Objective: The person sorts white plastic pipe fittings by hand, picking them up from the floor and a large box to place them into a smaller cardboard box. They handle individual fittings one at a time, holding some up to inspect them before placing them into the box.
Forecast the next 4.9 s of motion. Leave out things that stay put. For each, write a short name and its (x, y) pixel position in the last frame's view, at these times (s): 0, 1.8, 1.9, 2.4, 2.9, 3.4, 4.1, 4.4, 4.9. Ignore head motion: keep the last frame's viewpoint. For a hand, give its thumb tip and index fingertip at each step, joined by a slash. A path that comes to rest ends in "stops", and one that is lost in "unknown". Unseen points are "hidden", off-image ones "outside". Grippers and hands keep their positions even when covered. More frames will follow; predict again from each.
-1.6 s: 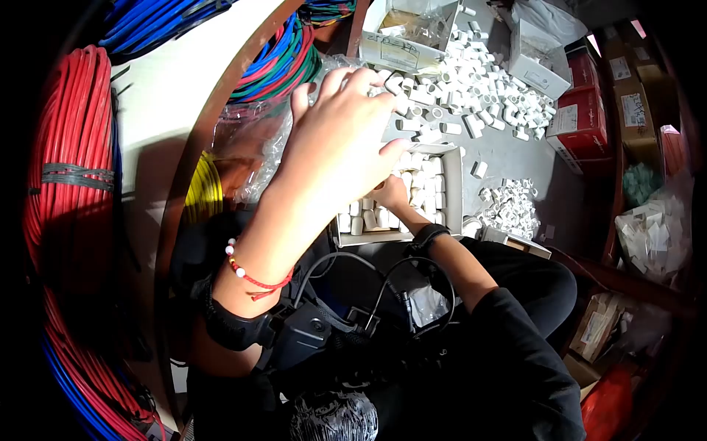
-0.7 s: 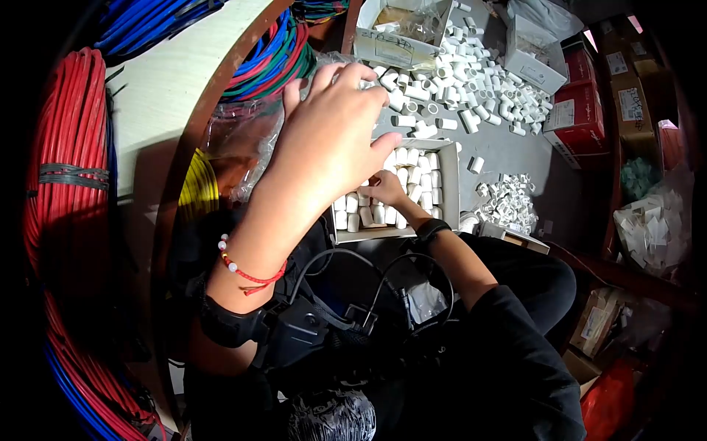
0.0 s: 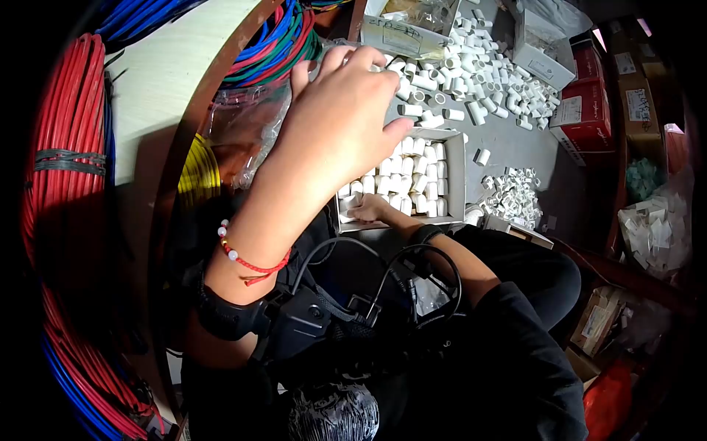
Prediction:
white plastic elbow fitting: (349, 205) (372, 205) (371, 205) (368, 203) (371, 206) stops
right hand: (346, 215)/(358, 214) (375, 206)/(385, 209) (376, 209)/(385, 211) (374, 214)/(381, 199) (379, 210)/(390, 202) (368, 214)/(387, 212) (362, 162)/(363, 136) (376, 162)/(384, 145) (389, 190)/(398, 183)

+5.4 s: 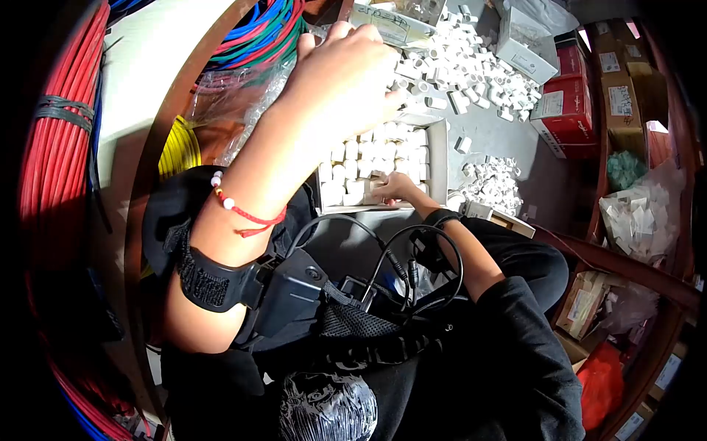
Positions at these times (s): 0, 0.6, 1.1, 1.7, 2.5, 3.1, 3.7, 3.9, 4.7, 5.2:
left hand: (388, 93)/(380, 62) (382, 91)/(376, 65) (376, 89)/(380, 71) (385, 90)/(382, 73) (396, 108)/(390, 80) (429, 121)/(424, 100) (407, 93)/(416, 93) (399, 96)/(400, 94) (404, 90)/(397, 83) (407, 95)/(396, 82)
right hand: (374, 193)/(386, 196) (339, 147)/(340, 126) (349, 147)/(352, 130) (344, 147)/(348, 132) (390, 191)/(407, 184) (410, 183)/(415, 184) (463, 157)/(468, 145) (455, 139)/(458, 129) (438, 97)/(434, 83) (446, 99)/(445, 94)

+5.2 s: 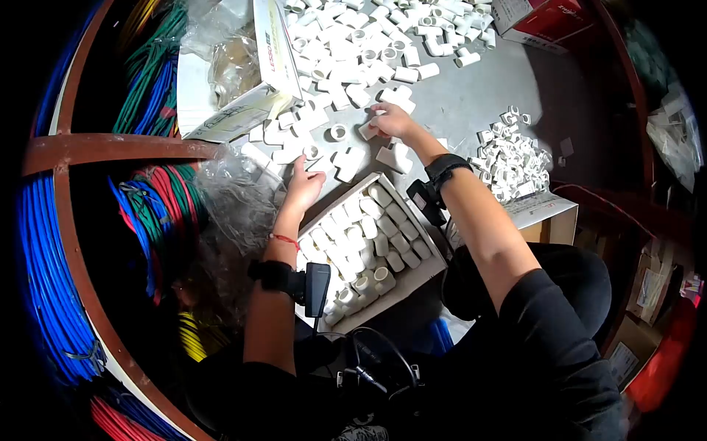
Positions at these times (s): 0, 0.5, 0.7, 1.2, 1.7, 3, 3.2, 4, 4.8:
white plastic elbow fitting: hidden (349, 93) (346, 116) hidden hidden hidden hidden hidden hidden
left hand: (323, 173)/(304, 157) (291, 172)/(285, 161) (268, 184)/(271, 172) (291, 354)/(280, 312) outside unknown
right hand: (374, 122)/(370, 110) (360, 104)/(363, 109) (365, 104)/(368, 109) (358, 283)/(359, 272) outside outside outside outside outside

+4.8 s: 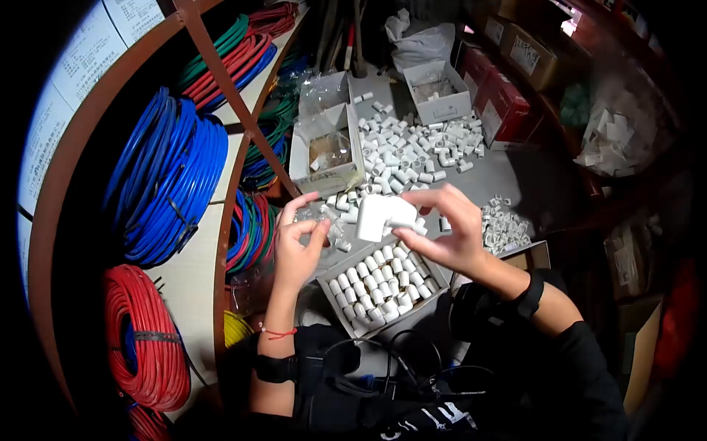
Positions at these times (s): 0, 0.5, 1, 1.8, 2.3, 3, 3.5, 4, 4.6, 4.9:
white plastic elbow fitting: (383, 215) (395, 250) (379, 246) (415, 279) (412, 292) (406, 297) (417, 293) stops
left hand: (332, 230)/(328, 225) (343, 235)/(344, 235) (365, 266)/(371, 239) (329, 221)/(331, 211) (333, 224)/(340, 218) (332, 218)/(345, 217) (341, 213)/(339, 215) (311, 186)/(309, 182) (321, 171)/(320, 175) (322, 162)/(324, 173)
right hand: (403, 229)/(411, 202) (419, 248)/(427, 231) (412, 255)/(399, 250) (417, 281)/(421, 273) (413, 287)/(419, 283) (410, 290)/(416, 281) (424, 228)/(422, 221) (445, 219)/(448, 211) (450, 177)/(451, 168) (451, 165)/(450, 159)

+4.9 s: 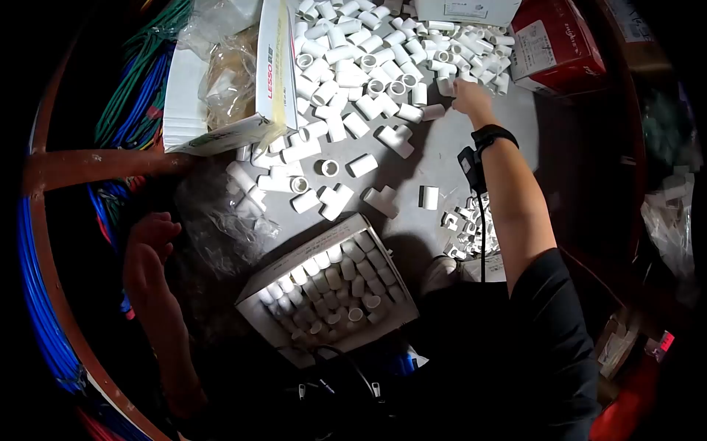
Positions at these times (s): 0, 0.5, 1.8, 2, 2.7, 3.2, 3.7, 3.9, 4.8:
white plastic elbow fitting: (447, 86) (457, 105) outside outside outside outside outside outside (398, 308)
left hand: (141, 239)/(168, 226) (124, 280)/(183, 263) outside outside outside outside outside outside outside
right hand: (458, 101)/(458, 89) (457, 113)/(469, 108) outside outside outside outside outside outside (406, 318)/(400, 301)

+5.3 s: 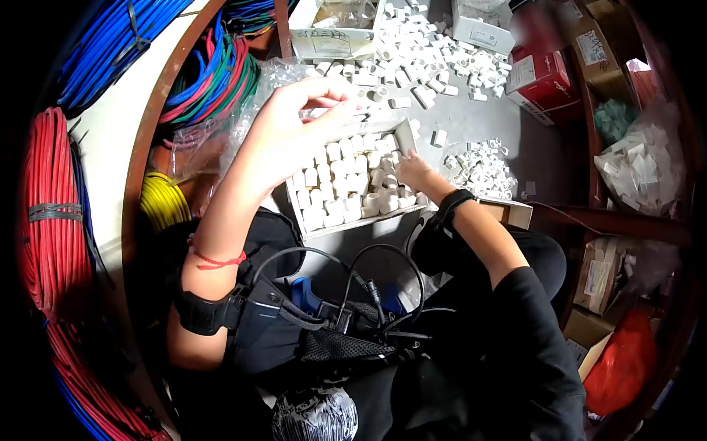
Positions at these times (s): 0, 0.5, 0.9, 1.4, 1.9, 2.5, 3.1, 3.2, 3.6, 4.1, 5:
white plastic elbow fitting: (392, 180) (395, 181) (406, 194) (406, 194) (406, 194) (406, 194) (406, 194) (406, 194) (406, 194) hidden hidden
white plastic elbow fitting: hidden hidden hidden hidden hidden hidden hidden hidden (464, 49) (536, 102) (487, 249)
left hand: (353, 107)/(357, 110) (353, 112)/(362, 107) (359, 100)/(358, 105) (388, 107)/(387, 100) (399, 80)/(393, 69) (384, 89)/(378, 56) (363, 78)/(346, 64) (360, 78)/(344, 63) (366, 96)/(365, 66) (449, 194)/(429, 112) (488, 325)/(464, 224)
right hand: (413, 188)/(404, 175) (407, 181)/(405, 177) (410, 146)/(409, 143) (451, 129)/(450, 124) (442, 108)/(444, 101) (417, 98)/(428, 80) (408, 60)/(414, 51) (408, 60)/(414, 54) (465, 44)/(456, 49) (556, 146)/(509, 98) (531, 287)/(453, 244)

